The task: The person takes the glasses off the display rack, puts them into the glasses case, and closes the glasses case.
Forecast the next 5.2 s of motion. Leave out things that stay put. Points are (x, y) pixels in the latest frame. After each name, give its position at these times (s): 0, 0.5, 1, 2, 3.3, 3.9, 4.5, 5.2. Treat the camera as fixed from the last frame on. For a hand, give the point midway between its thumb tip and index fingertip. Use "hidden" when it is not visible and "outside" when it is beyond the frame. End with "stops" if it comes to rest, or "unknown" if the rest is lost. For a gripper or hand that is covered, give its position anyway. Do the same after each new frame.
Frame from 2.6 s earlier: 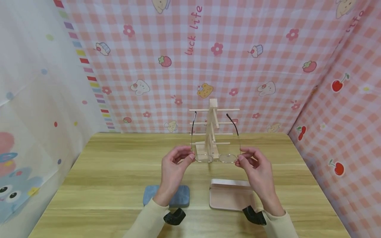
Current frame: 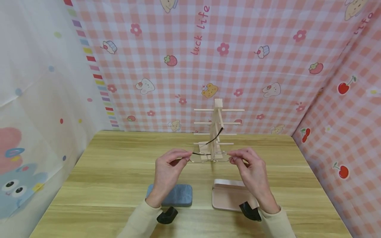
thin metal-framed glasses: (210, 157) (210, 158) (210, 158) (211, 162) (224, 172) (228, 177) (233, 185) (236, 192)
left hand: (189, 154) (189, 155) (189, 156) (192, 161) (203, 168) (207, 170) (213, 177) (216, 184)
right hand: (228, 154) (228, 154) (228, 155) (228, 157) (240, 169) (246, 175) (249, 181) (253, 190)

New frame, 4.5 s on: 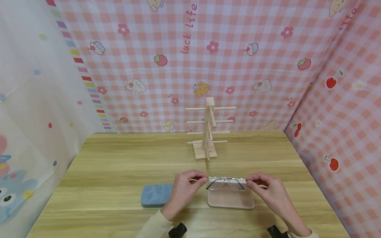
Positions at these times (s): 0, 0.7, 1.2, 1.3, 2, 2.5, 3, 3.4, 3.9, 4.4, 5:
thin metal-framed glasses: (227, 182) (230, 190) (230, 193) (230, 194) (230, 195) stops
left hand: (206, 175) (210, 182) (211, 185) (210, 185) (212, 188) (212, 188) (206, 182) (207, 173) (210, 173) (211, 175) (212, 181)
right hand: (243, 178) (246, 186) (245, 189) (245, 190) (245, 191) (246, 191) (254, 185) (253, 175) (244, 175) (243, 179) (244, 185)

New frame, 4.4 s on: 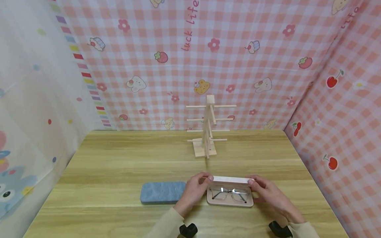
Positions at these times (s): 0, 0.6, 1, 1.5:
left hand: (211, 173) (212, 179) (211, 183) (211, 186)
right hand: (242, 177) (244, 183) (244, 186) (243, 187)

